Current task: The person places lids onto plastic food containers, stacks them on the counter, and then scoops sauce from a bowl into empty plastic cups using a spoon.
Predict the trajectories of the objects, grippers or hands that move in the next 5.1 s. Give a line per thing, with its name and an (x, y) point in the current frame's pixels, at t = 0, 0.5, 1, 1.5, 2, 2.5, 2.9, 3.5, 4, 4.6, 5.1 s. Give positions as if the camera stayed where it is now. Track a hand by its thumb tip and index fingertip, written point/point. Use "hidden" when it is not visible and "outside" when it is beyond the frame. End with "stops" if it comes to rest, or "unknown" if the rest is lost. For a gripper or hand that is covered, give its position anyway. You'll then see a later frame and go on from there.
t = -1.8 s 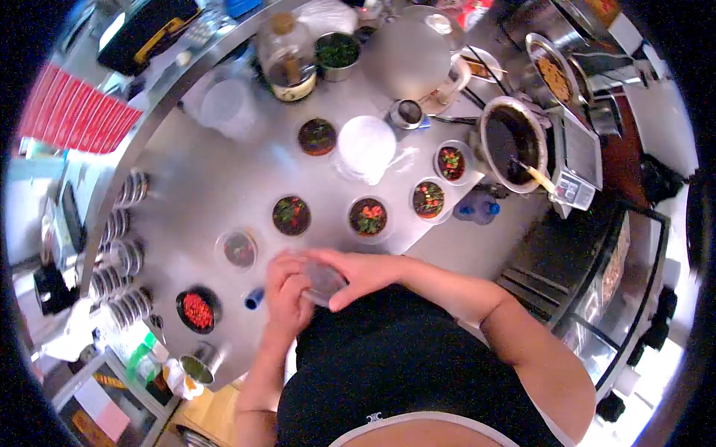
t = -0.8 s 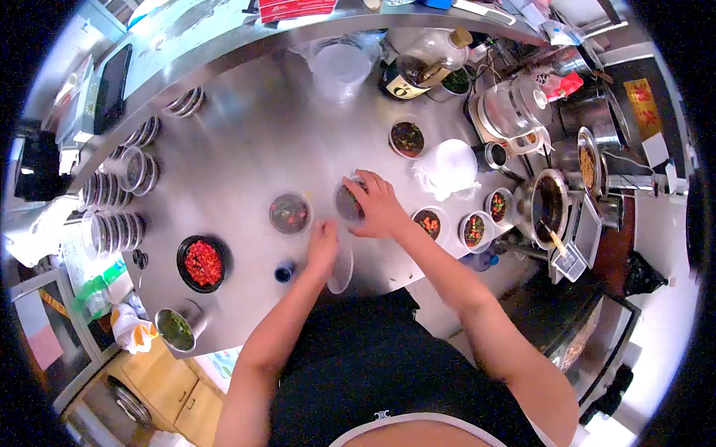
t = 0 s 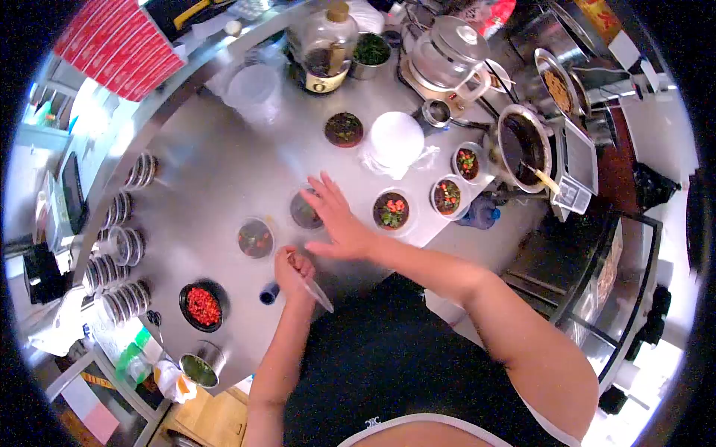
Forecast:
plastic container of sauce with herbs: (309, 209) (309, 209) (309, 209) (309, 209) (296, 208) hidden hidden hidden hidden (249, 240) (249, 240)
plastic container of sauce with chili and herbs: (390, 209) (390, 209) (384, 216) (366, 222) (295, 207) (243, 248) stops
clear plastic lid: (315, 292) (406, 230) (389, 214) (366, 223) (290, 212) (237, 251) (239, 248) stops
clear plastic lid: hidden hidden hidden hidden hidden hidden hidden hidden hidden (342, 256) (442, 209)
clear plastic lid: hidden hidden hidden hidden hidden hidden hidden hidden hidden (346, 254) (476, 203)
small blue cylinder: (270, 293) (270, 293) (270, 293) (270, 293) (270, 293) (271, 294) (271, 295) (272, 296) (272, 311) (271, 325) (271, 325)
left hand: (287, 245)/(295, 248) (383, 201)/(389, 202) (361, 219)/(357, 210) (344, 230)/(341, 234) (289, 236)/(285, 244) (236, 272)/(231, 269) (233, 261)/(226, 255) (280, 296)/(259, 284) (284, 312)/(274, 303) (358, 282)/(321, 234) (433, 203)/(424, 201)
right hand: (310, 251)/(302, 200) (410, 256)/(398, 213) (381, 237)/(380, 196) (363, 236)/(366, 190) (301, 201)/(301, 189) (246, 238)/(243, 215) (198, 222)/(178, 192) (251, 130)/(248, 118) (253, 112)/(247, 68) (352, 288)/(343, 215) (463, 223)/(484, 190)

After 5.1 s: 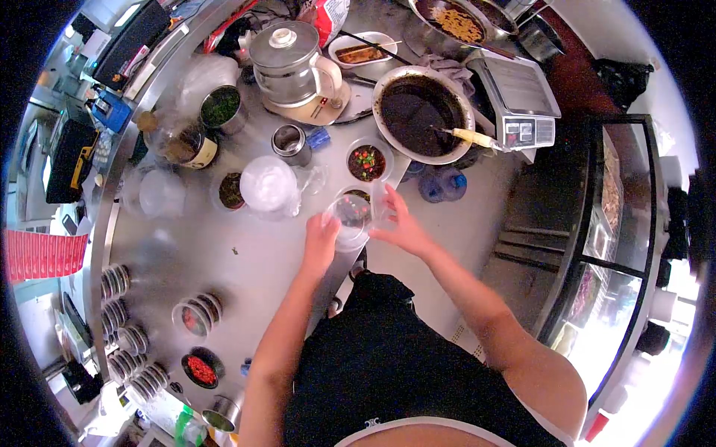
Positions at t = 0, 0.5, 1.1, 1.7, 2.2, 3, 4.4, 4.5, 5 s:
plastic container of sauce with chili and herbs: (354, 209) (308, 245) (286, 276) (280, 280) (280, 277) (279, 285) hidden hidden hidden
plastic container of sauce with chili and herbs: (367, 162) (367, 162) (343, 195) (337, 209) (335, 218) (331, 220) (197, 313) stops
clear plastic lid: (348, 227) (309, 244) (286, 276) (279, 281) (277, 277) (276, 288) hidden hidden hidden
clear plastic lid: (380, 207) (365, 184) (341, 195) (331, 210) (325, 219) (324, 225) (190, 319) stops
left hand: (334, 226)/(326, 226) (313, 243)/(290, 225) (304, 289)/(290, 256) (301, 294)/(284, 262) (300, 291)/(293, 267) (283, 285)/(261, 271) (179, 337)/(177, 323) (178, 338)/(179, 322) (177, 346)/(179, 322)
right hand: (369, 237)/(389, 186) (353, 213)/(378, 164) (347, 228)/(347, 181) (337, 239)/(323, 189) (319, 245)/(303, 218) (319, 253)/(303, 230) (168, 311)/(169, 301) (169, 310)/(170, 305) (169, 295)/(171, 299)

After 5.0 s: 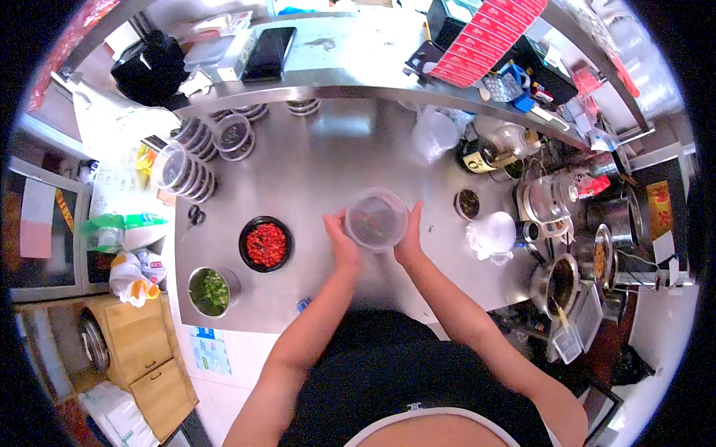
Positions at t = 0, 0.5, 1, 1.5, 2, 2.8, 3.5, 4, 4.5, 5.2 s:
plastic container of sauce with chili and herbs: (376, 220) (339, 193) (278, 113) (286, 108) (286, 108) hidden hidden hidden hidden hidden
clear plastic lid: (376, 219) (340, 190) (278, 111) (283, 105) (283, 105) hidden hidden hidden hidden hidden
metal spoon with yellow handle: (558, 307) (558, 307) (558, 307) (558, 307) (558, 307) (577, 298) (568, 308) stops
clear plastic cup: hidden hidden hidden hidden hidden (509, 234) (537, 295) (558, 294) (570, 283) (577, 283)
left hand: (325, 216)/(343, 205) (308, 200)/(316, 189) (256, 115)/(280, 105) (302, 143)/(292, 130) (494, 257)/(493, 249) (501, 242)/(498, 237) (525, 315)/(531, 305) (546, 310)/(552, 301) (556, 298)/(572, 281) (563, 294)/(579, 281)
right hand: (418, 200)/(387, 194) (363, 186)/(343, 185) (317, 147)/(317, 146) (438, 299)/(438, 293) (555, 327)/(556, 328) (583, 299)/(580, 298) (563, 321)/(566, 315) (570, 323)/(565, 318) (568, 317)/(567, 312) (573, 323)/(568, 317)

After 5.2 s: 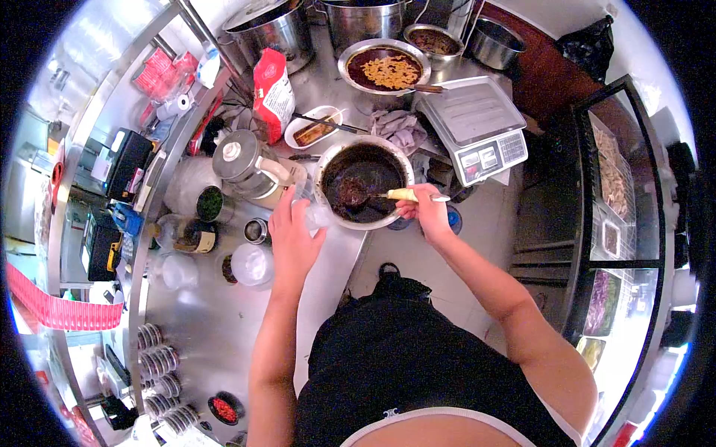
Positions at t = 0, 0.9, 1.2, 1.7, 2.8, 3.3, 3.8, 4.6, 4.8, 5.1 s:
metal spoon with yellow handle: (388, 194) (385, 215) (382, 209) (378, 209) (358, 215) (385, 187) (376, 220) (383, 201) (382, 200) (366, 210)
clear plastic cup: (307, 210) (331, 183) (323, 182) (319, 186) (299, 293) (255, 324) (259, 328) stops
clear plastic cup: hidden hidden hidden hidden hidden hidden (249, 263) (247, 267) (226, 278) (274, 286)
left hand: (322, 230)/(306, 204) (350, 209)/(310, 203) (347, 208)/(301, 205) (345, 210)/(299, 208) (311, 308)/(290, 306) (264, 313)/(239, 306) (258, 280)/(256, 281) (242, 282)/(239, 279) (239, 303)/(237, 301) (279, 310)/(273, 309)
right hand: (418, 186)/(408, 188) (401, 253)/(394, 245) (400, 252)/(395, 247) (396, 248)/(390, 245) (406, 204)/(388, 206) (400, 212)/(393, 201) (391, 250)/(381, 234) (411, 200)/(400, 199) (408, 200)/(398, 197) (384, 213)/(377, 210)

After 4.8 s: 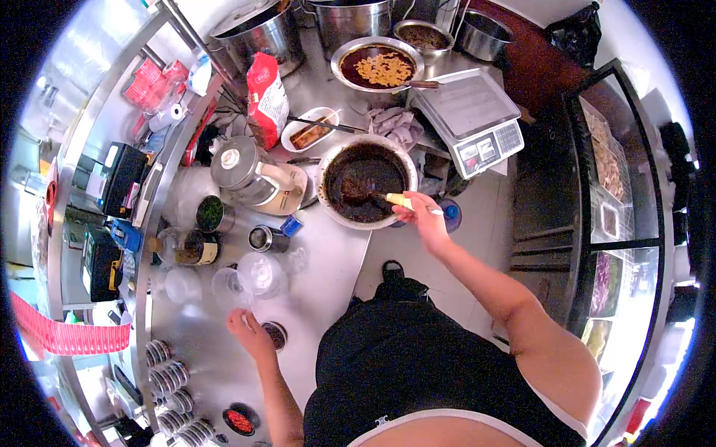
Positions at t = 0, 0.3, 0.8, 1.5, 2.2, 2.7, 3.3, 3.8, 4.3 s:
metal spoon with yellow handle: (387, 198) (372, 210) (392, 197) (397, 207) (381, 194) (409, 187) (386, 206) (385, 211) (387, 199)
clear plastic cup: (233, 288) (284, 293) (298, 221) (356, 178) (320, 192) (326, 256) (303, 306) stops
left hand: (249, 313)/(247, 311) (291, 317)/(285, 316) (314, 253)/(302, 248) (362, 206)/(346, 206) (332, 224)/(317, 229) (325, 289)/(312, 290) (277, 311)/(269, 305) (266, 290)/(263, 289) (241, 291)/(238, 287)
right hand: (413, 197)/(403, 194) (391, 211)/(383, 208) (422, 191)/(410, 191) (421, 241)/(416, 237) (431, 202)/(417, 195) (447, 195)/(436, 187) (401, 230)/(395, 219) (414, 204)/(403, 205) (421, 196)/(409, 195)

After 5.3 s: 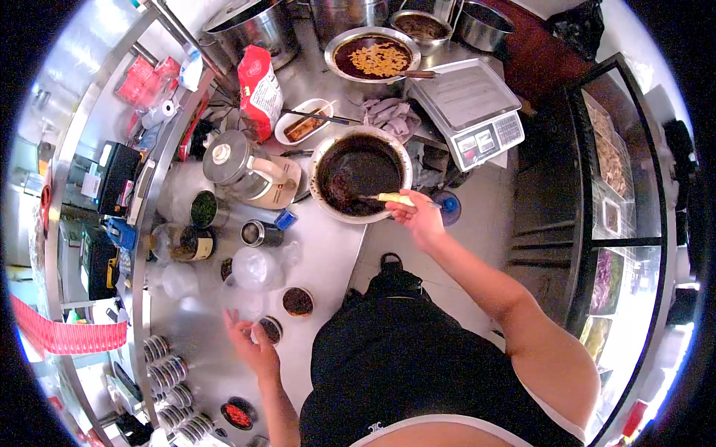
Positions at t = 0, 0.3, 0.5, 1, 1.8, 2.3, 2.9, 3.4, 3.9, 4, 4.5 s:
metal spoon with yellow handle: (379, 197) (383, 193) (386, 188) (380, 183) (365, 199) (359, 209) (344, 188) (355, 187) (389, 175) (392, 177) (398, 181)
clear plastic cup: (245, 296) (276, 269) (291, 232) (338, 161) (294, 185) (278, 199) (262, 209) (251, 252) (227, 329) stops
left hand: (256, 324)/(252, 324) (287, 300)/(275, 298) (299, 259)/(290, 255) (342, 192)/(330, 189) (320, 208)/(303, 211) (304, 219)/(291, 222) (293, 231)/(284, 232) (271, 273)/(264, 272) (240, 336)/(235, 338) (235, 330)/(224, 330) (253, 287)/(250, 282)
right hand: (410, 193)/(399, 192) (415, 188)/(403, 189) (417, 183)/(405, 183) (411, 221)/(404, 208) (396, 237)/(386, 239) (379, 250)/(371, 252) (402, 200)/(385, 194) (396, 194)/(377, 189) (426, 174)/(416, 171) stops

